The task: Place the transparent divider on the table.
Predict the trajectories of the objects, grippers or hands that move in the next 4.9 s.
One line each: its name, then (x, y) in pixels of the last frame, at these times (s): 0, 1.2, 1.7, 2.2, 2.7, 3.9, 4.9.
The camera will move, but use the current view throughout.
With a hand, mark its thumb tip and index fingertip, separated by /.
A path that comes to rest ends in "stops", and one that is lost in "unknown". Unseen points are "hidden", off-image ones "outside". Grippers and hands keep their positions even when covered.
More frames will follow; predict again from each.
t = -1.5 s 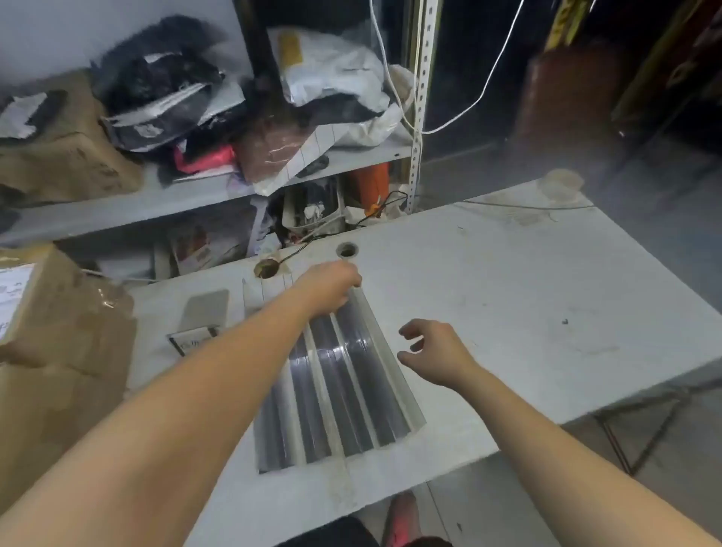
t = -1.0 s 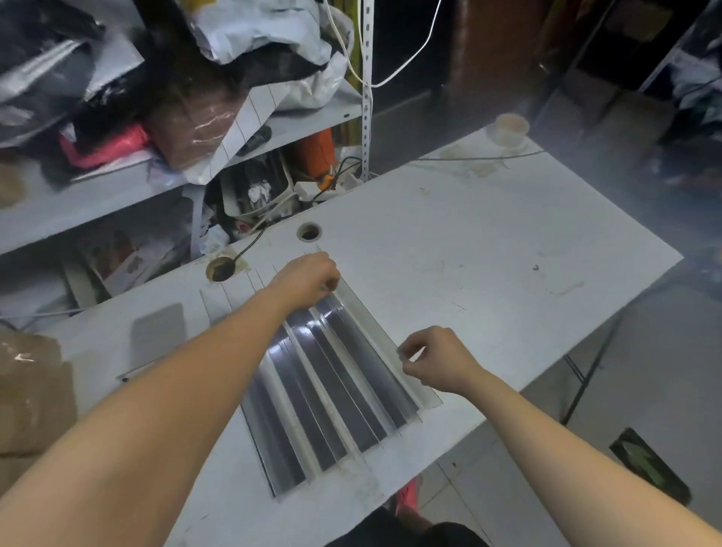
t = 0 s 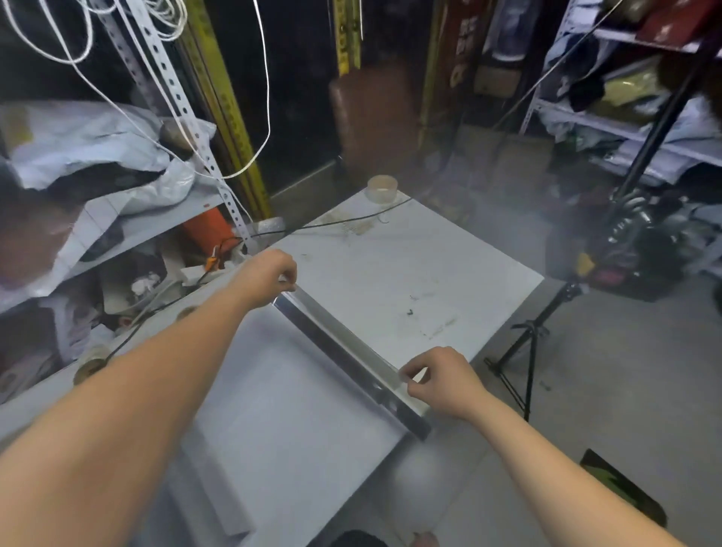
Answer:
transparent divider with black strip: (355, 355) (416, 264) stops
left hand: (294, 285)/(292, 283) (368, 211)/(370, 210) (373, 210)/(374, 208) (373, 210)/(374, 197) (349, 218)/(337, 201) outside (96, 429)/(100, 399)
right hand: (409, 383)/(399, 383) (458, 271)/(449, 275) (465, 272)/(455, 273) (464, 272)/(456, 271) (436, 259)/(427, 242) (173, 494)/(162, 446) (183, 493)/(192, 457)

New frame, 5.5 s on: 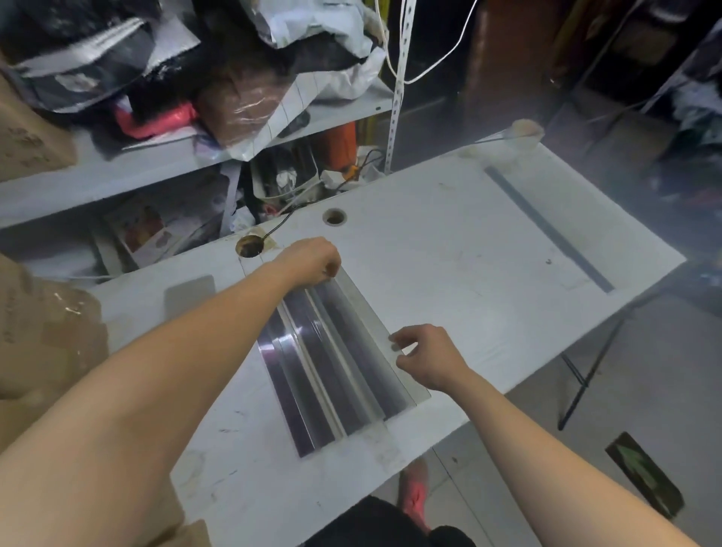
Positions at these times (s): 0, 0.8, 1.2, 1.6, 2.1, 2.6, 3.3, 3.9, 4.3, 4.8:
transparent divider with black strip: (367, 338) (470, 298) (506, 276) (505, 257) stops
left hand: (327, 275)/(332, 275) (424, 211)/(424, 208) (472, 188)/(471, 184) (473, 179)/(472, 175) (464, 180)/(464, 175) (464, 182)/(468, 165) (448, 238)/(428, 210) (364, 374)/(329, 352) (291, 405)/(262, 373) (275, 373)/(258, 344)
right hand: (405, 356)/(390, 340) (554, 335)/(527, 322) (588, 313)/(565, 300) (577, 291)/(556, 278) (571, 289)/(550, 276) (565, 284)/(554, 269) (550, 281)/(538, 254) (491, 340)/(465, 300) (419, 381)/(398, 341) (372, 390)/(358, 353)

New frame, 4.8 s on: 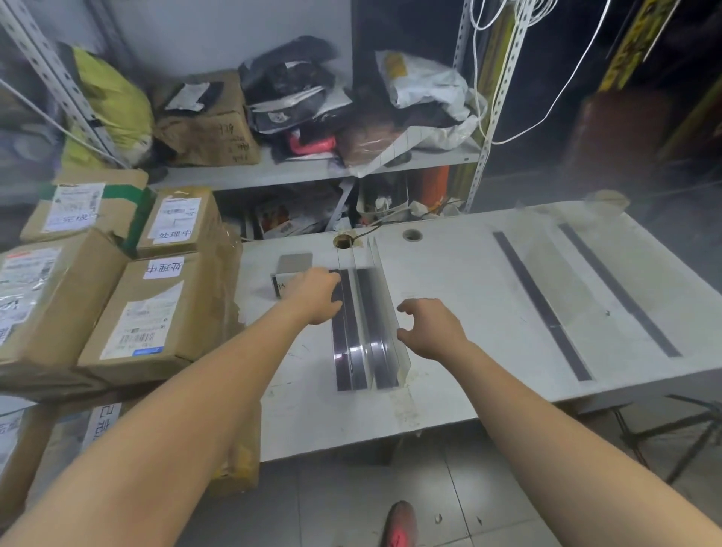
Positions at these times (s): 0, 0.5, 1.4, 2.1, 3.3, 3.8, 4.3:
transparent divider with black strip: (380, 321) (380, 321) (383, 312) (491, 305) (494, 303) (483, 304) (485, 305)
left hand: (341, 297)/(335, 279) (355, 267)/(358, 259) (373, 262)/(375, 263) (462, 234)/(462, 230) (474, 238)/(474, 233) (463, 238)/(464, 233) (463, 238)/(472, 224)
right hand: (403, 324)/(400, 301) (396, 321)/(399, 303) (405, 321)/(401, 316) (540, 340)/(521, 328) (534, 344)/(524, 333) (524, 345)/(513, 334) (518, 339)/(516, 327)

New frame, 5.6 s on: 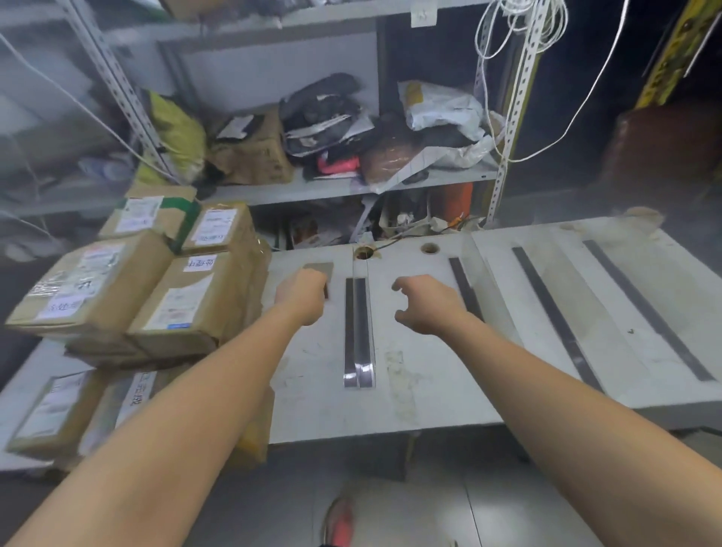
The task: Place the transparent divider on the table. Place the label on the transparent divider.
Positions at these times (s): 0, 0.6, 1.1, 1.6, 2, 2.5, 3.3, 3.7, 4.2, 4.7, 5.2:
transparent divider with black strip: (360, 327) (360, 327) (362, 328) (380, 320) (392, 329) (396, 335) (401, 337) stops
left hand: (310, 299)/(318, 288) (322, 281)/(337, 267) (347, 277)/(351, 278) (368, 257)/(368, 253) (384, 259)/(384, 253) (391, 261)/(392, 256) (383, 263)/(389, 246) (359, 269)/(360, 252) (307, 292)/(304, 281) (289, 288)/(290, 277) (296, 281)/(305, 278)
right hand: (399, 307)/(394, 280) (369, 306)/(376, 281) (370, 326)/(372, 314) (402, 337)/(395, 325) (409, 352)/(403, 335) (414, 353)/(409, 337) (409, 355)/(415, 333) (411, 345)/(424, 327) (390, 308)/(389, 287) (350, 288)/(343, 273) (340, 283)/(336, 273)

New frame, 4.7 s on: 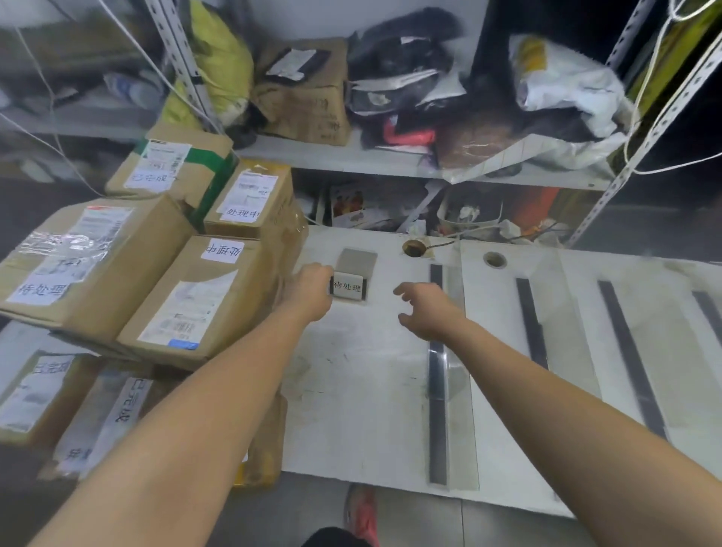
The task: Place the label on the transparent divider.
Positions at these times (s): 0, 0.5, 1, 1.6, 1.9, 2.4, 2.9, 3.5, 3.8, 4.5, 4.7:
label holder marked 待处理: (349, 286) (351, 285) (350, 284) (345, 253) (342, 242) (371, 223) (409, 254) (410, 275) stops
label holder marked 异常件: hidden hidden hidden (348, 284) (352, 279) (411, 244) (492, 243) (501, 258) (527, 264) outside outside
left hand: (325, 292)/(328, 276) (332, 277)/(343, 273) (335, 274)/(339, 276) (334, 242)/(340, 239) (331, 231)/(336, 228) (362, 212)/(365, 207) (404, 239)/(407, 238) (405, 263)/(409, 261) (419, 255)/(417, 243) (618, 262)/(603, 251) (662, 264)/(639, 250)
right hand: (401, 313)/(395, 288) (385, 292)/(382, 277) (378, 291)/(374, 277) (357, 282)/(357, 274) (364, 273)/(362, 268) (422, 239)/(416, 232) (508, 239)/(506, 233) (519, 257)/(516, 250) (545, 263)/(542, 257) outside outside

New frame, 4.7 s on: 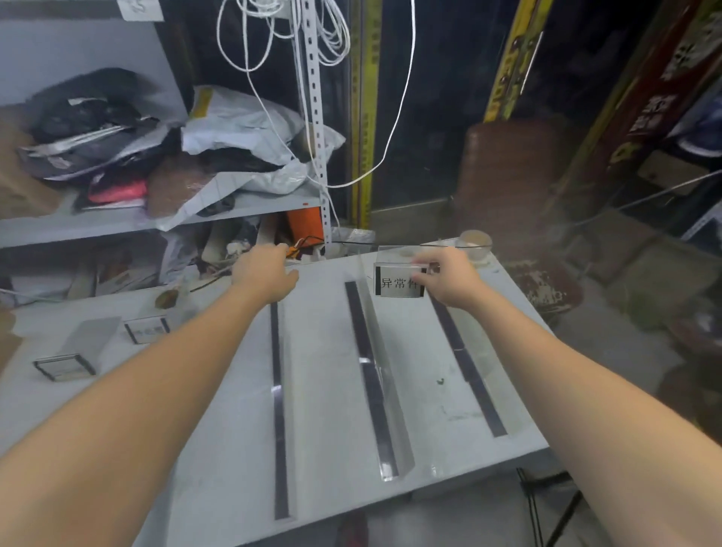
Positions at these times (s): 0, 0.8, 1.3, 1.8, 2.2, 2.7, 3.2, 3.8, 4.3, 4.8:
label holder marked 已完成: (64, 368) (64, 368) (64, 368) (64, 368) (64, 368) (64, 368) (64, 368) (64, 371) (42, 368) (47, 348)
label holder marked 处理中: hidden hidden hidden hidden hidden hidden hidden hidden (18, 359) (16, 338)
left hand: (294, 269)/(281, 261) (337, 276)/(324, 266) (336, 273)/(322, 263) (304, 275)/(288, 255) (195, 309)/(177, 286) outside outside (9, 395)/(5, 381) outside/(2, 347) (2, 345)/outside
right hand: (415, 273)/(412, 266) (408, 282)/(403, 277) (412, 281)/(406, 277) (375, 261)/(369, 248) (300, 277)/(296, 258) (131, 341)/(136, 320) (75, 362)/(79, 345) (68, 366)/(73, 361) (45, 356)/(43, 357) (30, 343)/(40, 336)

